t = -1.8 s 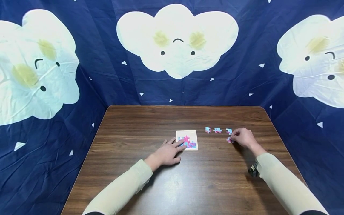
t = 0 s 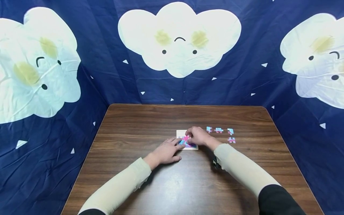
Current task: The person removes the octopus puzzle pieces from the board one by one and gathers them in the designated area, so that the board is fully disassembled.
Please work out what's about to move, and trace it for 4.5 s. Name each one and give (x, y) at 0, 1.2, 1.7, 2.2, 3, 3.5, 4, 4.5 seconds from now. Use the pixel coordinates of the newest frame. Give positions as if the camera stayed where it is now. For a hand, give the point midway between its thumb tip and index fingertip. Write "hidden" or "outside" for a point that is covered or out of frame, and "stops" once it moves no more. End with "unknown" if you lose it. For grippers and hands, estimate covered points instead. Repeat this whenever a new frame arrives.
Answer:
pink center puzzle piece: (187, 139) (189, 137) (197, 136) (211, 136) (220, 140) stops
right hand: (182, 139) (186, 135) (194, 133) (209, 134) (217, 136) (216, 137) (216, 137) (214, 133)

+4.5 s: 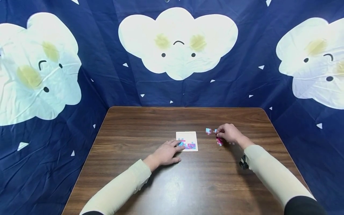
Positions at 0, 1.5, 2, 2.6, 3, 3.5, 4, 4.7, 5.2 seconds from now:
blue and pink edge puzzle piece: (181, 140) (181, 140) (181, 141) (181, 140) (181, 141) (182, 141) (183, 138) (198, 136) (205, 138)
right hand: (213, 135) (178, 141) (177, 141) (178, 140) (179, 139) (180, 140) (181, 136) (196, 134) (203, 137)

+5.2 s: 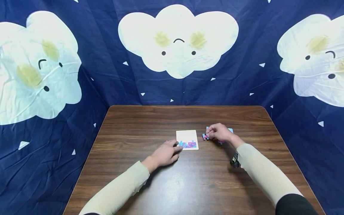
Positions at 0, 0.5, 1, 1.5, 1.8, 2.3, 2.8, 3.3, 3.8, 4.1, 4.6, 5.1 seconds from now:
right hand: (204, 135) (208, 138) (208, 138) (207, 138) (207, 138) (204, 136) (194, 140) (188, 142) (189, 143) stops

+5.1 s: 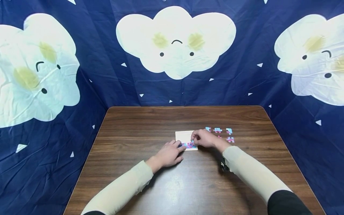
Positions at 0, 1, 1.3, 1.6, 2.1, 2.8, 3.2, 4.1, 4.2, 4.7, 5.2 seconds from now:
purple and blue corner puzzle piece: (192, 145) (208, 142) (219, 143) (227, 145) (233, 150) stops
right hand: (190, 142) (205, 138) (217, 140) (226, 143) (230, 146) (230, 146) (229, 146) (223, 143) (220, 142) (201, 138) (185, 141)

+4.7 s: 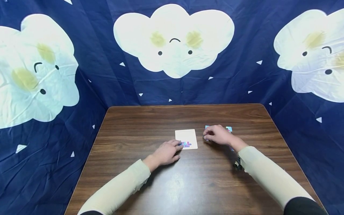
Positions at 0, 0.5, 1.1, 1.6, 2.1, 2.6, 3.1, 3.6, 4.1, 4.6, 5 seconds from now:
blue and purple edge puzzle piece: (187, 144) (187, 144) (185, 145) (185, 144) (185, 144) (185, 145) (185, 144) (186, 144) (186, 144) (195, 141) (209, 138)
right hand: (200, 137) (185, 140) (182, 143) (181, 145) (181, 145) (181, 145) (182, 144) (183, 144) (183, 143) (194, 140) (207, 136)

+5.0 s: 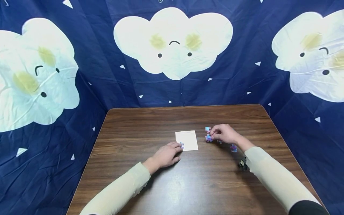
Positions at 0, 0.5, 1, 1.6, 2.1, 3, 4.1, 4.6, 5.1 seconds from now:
blue and purple edge puzzle piece: (210, 139) (218, 142) (221, 148) (221, 149) (221, 149) (222, 149) hidden hidden hidden
right hand: (207, 137) (216, 141) (219, 147) (221, 147) (220, 147) (202, 140) (178, 145) stops

